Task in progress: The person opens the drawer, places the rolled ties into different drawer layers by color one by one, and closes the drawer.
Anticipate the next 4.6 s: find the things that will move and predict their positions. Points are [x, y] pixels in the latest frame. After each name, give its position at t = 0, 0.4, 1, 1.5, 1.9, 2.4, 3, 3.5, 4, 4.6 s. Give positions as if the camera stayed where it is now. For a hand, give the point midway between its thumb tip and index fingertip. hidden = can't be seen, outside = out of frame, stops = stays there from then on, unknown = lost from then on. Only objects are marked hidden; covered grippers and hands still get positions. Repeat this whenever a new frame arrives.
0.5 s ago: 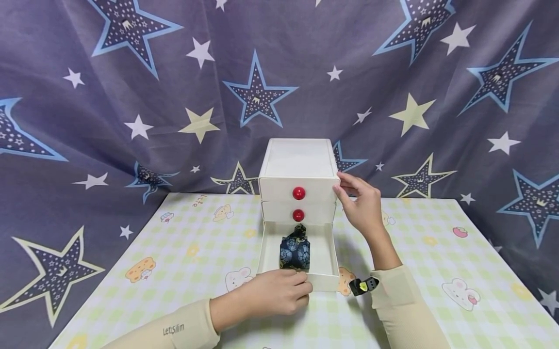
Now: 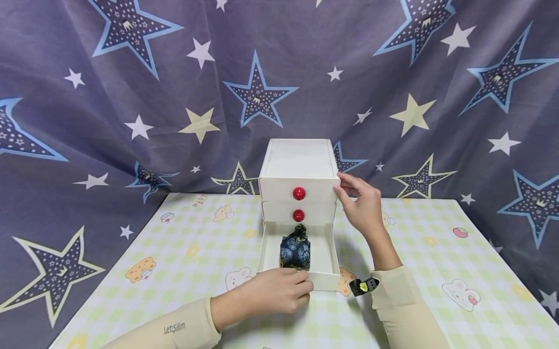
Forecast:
white plastic drawer: [299, 263] [299, 261] [299, 257] [300, 254] [300, 252] [300, 250] [300, 247] [299, 246] stops
left hand: [294, 288] [293, 285] [293, 279] [292, 273] [293, 272] [292, 268] [292, 264] [293, 262] [293, 259] [293, 255]

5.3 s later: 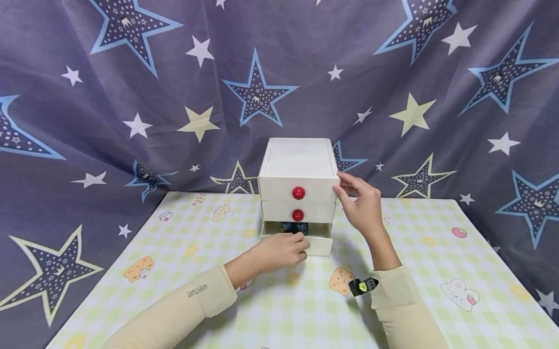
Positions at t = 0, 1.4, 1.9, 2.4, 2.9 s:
left hand: [291, 251] [293, 244] [294, 241] [294, 239] unknown

